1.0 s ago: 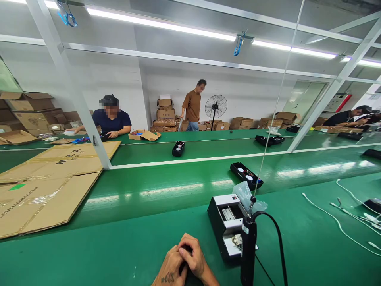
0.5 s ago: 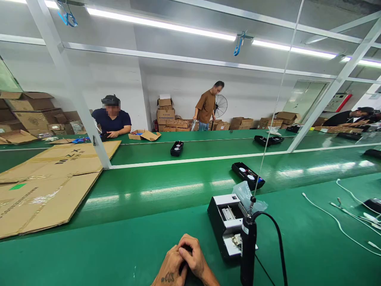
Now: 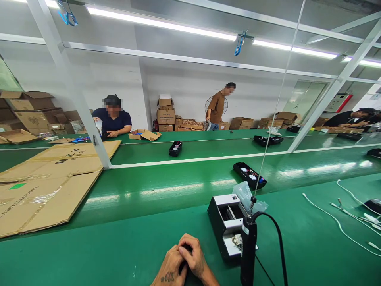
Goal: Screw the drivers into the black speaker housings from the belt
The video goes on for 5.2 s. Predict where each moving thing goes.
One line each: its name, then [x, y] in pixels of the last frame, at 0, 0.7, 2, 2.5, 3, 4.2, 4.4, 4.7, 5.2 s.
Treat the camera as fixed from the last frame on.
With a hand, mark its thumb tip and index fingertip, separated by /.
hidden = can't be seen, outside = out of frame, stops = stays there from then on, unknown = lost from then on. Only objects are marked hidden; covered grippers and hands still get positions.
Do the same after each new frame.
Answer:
black speaker housing with two drivers: hidden hidden hidden hidden [32, 274] [32, 274] outside outside outside
small green circuit board: hidden hidden hidden hidden hidden [85, 254] [83, 262] [74, 266] [55, 272]
left hand: [185, 264]/[193, 261] [185, 264]/[193, 262] [185, 264]/[192, 263] [187, 265]/[193, 264] [185, 262]/[193, 259] outside outside outside outside/[106, 284]
right hand: [179, 249]/[179, 255] [179, 249]/[179, 255] [179, 249]/[179, 255] [179, 250]/[179, 256] [179, 246]/[179, 253] [176, 269]/[179, 273] outside outside outside

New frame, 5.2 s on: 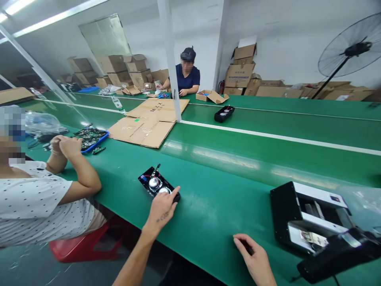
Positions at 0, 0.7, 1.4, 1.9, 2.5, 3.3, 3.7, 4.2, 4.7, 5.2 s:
black speaker housing with two drivers: [159, 186] [211, 211] [240, 224] [242, 224] [241, 222] [240, 209] [241, 207] [242, 205] [248, 214] [242, 221]
black corded electric screwdriver: [336, 256] [336, 256] [336, 256] [336, 256] [336, 256] [336, 256] [336, 256] [336, 256] [336, 256] [343, 265]
small green circuit board: [157, 168] [200, 184] [226, 201] hidden hidden hidden hidden hidden hidden hidden
left hand: [174, 202]/[179, 188] [190, 187]/[194, 183] [215, 211]/[217, 211] [220, 236]/[226, 226] [218, 232]/[226, 230] [227, 216]/[220, 209] [228, 216]/[221, 209] [229, 216]/[221, 210] [223, 228]/[221, 221] [221, 233]/[219, 229]
right hand: [234, 239]/[233, 240] [247, 244]/[243, 240] [231, 207]/[228, 202] [236, 234]/[226, 232] [231, 239]/[222, 229] [226, 216]/[225, 204] [226, 213]/[225, 204] [226, 214]/[225, 206] [246, 222]/[245, 206] [312, 243]/[323, 245]

